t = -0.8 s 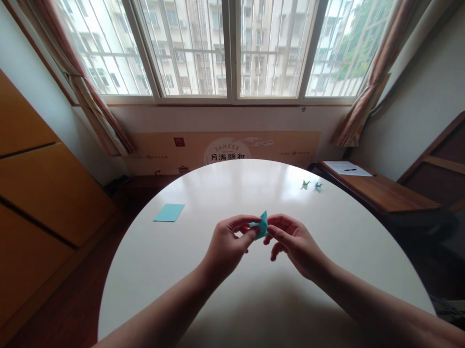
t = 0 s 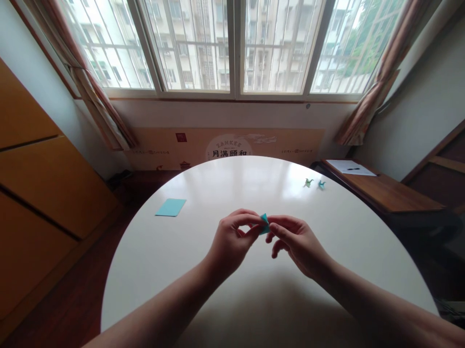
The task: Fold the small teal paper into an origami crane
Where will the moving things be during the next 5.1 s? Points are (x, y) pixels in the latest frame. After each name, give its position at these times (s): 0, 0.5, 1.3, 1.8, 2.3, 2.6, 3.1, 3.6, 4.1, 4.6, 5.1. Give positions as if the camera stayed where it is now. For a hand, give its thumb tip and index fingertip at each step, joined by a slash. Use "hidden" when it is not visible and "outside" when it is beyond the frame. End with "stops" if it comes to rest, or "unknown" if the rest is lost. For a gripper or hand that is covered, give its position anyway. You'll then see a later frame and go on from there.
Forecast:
left hand: (266, 226)/(269, 227) (264, 226)/(269, 218) (261, 225)/(262, 215) (263, 225)/(262, 223) (261, 224)/(259, 224) (264, 227)/(265, 221) (261, 224)/(261, 224) (256, 226)/(263, 221) (259, 222)/(262, 217) (264, 227)/(266, 224) (265, 228)/(265, 218)
right hand: (268, 226)/(262, 220) (266, 227)/(261, 224) (262, 231)/(258, 230) (259, 236)/(259, 228) (260, 233)/(262, 223) (265, 230)/(267, 221) (264, 231)/(268, 222) (268, 230)/(268, 227) (272, 228)/(272, 228) (269, 233)/(269, 232) (269, 227)/(269, 217)

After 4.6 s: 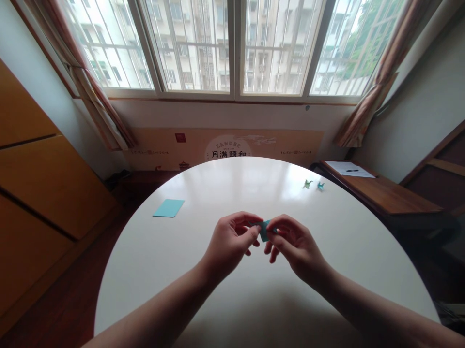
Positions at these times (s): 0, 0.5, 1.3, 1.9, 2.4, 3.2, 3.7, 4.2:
left hand: (262, 229)/(265, 226) (264, 230)/(263, 219) (254, 214)/(256, 212) (261, 226)/(264, 224) (258, 220)/(261, 225) (257, 218)/(261, 226) (269, 226)/(269, 230) (265, 230)/(265, 235)
right hand: (268, 235)/(267, 234) (268, 228)/(268, 218) (266, 234)/(266, 220) (267, 232)/(267, 218) (268, 237)/(259, 230) (266, 233)/(262, 223) (268, 228)/(270, 216) (266, 225)/(265, 231)

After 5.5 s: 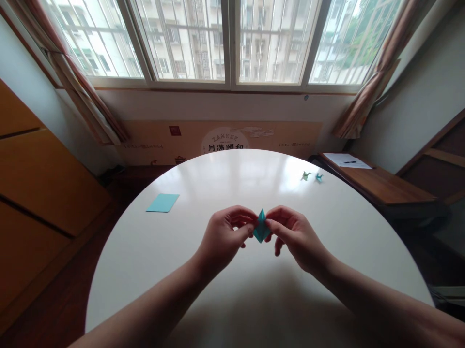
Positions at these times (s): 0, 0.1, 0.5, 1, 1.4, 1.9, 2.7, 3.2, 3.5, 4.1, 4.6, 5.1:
left hand: (255, 227)/(258, 222) (255, 226)/(259, 222) (258, 226)/(261, 225) (260, 227)/(264, 220) (261, 229)/(268, 223) (259, 230)/(267, 226) (260, 219)/(257, 213) (262, 222)/(264, 224) (262, 219)/(263, 223) (259, 220)/(260, 225) (258, 223)/(258, 226) (252, 219)/(254, 230)

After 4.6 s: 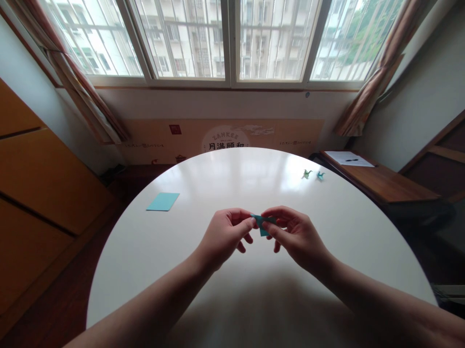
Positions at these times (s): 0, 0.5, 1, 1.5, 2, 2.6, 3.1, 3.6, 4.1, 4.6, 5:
left hand: (258, 222)/(259, 225) (252, 218)/(254, 229) (255, 222)/(254, 229) (246, 211)/(244, 220) (255, 219)/(255, 229) (252, 218)/(250, 231) (249, 219)/(251, 230) (248, 213)/(250, 228) (251, 219)/(254, 229) (262, 222)/(260, 229) (258, 217)/(255, 226)
right hand: (261, 225)/(260, 220) (260, 226)/(259, 220) (259, 228)/(258, 223) (262, 225)/(261, 217) (263, 224)/(262, 213) (264, 226)/(261, 215) (262, 226)/(260, 220) (263, 227)/(263, 220) (262, 226)/(262, 220) (261, 225)/(261, 210) (263, 220)/(261, 225)

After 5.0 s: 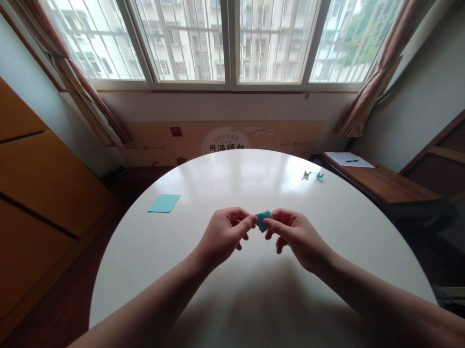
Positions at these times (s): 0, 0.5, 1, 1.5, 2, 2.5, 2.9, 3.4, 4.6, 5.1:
small folded teal origami paper: (263, 220) (263, 228) (261, 224) (260, 228) (259, 218) (259, 226) (259, 230) (263, 227) (264, 218) (264, 220)
left hand: (259, 218)/(256, 227) (262, 226)/(259, 235) (259, 221)/(257, 227) (261, 224)/(257, 230) (257, 224)/(257, 229) (258, 224)/(257, 231) (257, 225)/(255, 233) (261, 229)/(259, 237) (260, 227)/(256, 238) (259, 232)/(257, 235)
right hand: (263, 221)/(261, 227) (262, 223)/(262, 228) (262, 224)/(260, 227) (258, 234)/(260, 239) (259, 226)/(264, 236) (261, 223)/(265, 231) (260, 221)/(260, 231) (263, 221)/(267, 232) (264, 217)/(266, 226) (263, 219)/(269, 231)

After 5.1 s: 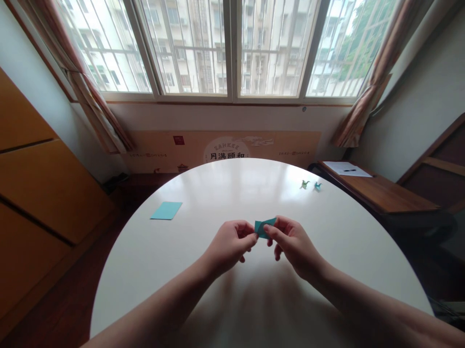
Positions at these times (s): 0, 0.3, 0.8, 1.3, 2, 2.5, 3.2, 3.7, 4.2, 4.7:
small folded teal origami paper: (264, 228) (273, 220) (262, 231) (264, 228) (260, 235) (266, 229) (261, 227) (259, 229) (264, 243) (262, 240)
left hand: (259, 239)/(257, 242) (255, 235)/(255, 238) (259, 241)/(254, 246) (258, 230)/(257, 230) (254, 239)/(254, 237) (254, 242)/(253, 241) (259, 227)/(257, 232) (263, 234)/(257, 241) (263, 239)/(264, 244) (260, 238)/(262, 243)
right hand: (263, 227)/(269, 238) (272, 217)/(274, 227) (260, 229)/(265, 240) (264, 227)/(267, 237) (256, 237)/(257, 239) (266, 226)/(266, 228) (258, 236)/(260, 235) (261, 230)/(264, 234) (265, 239)/(263, 241) (268, 243)/(266, 246)

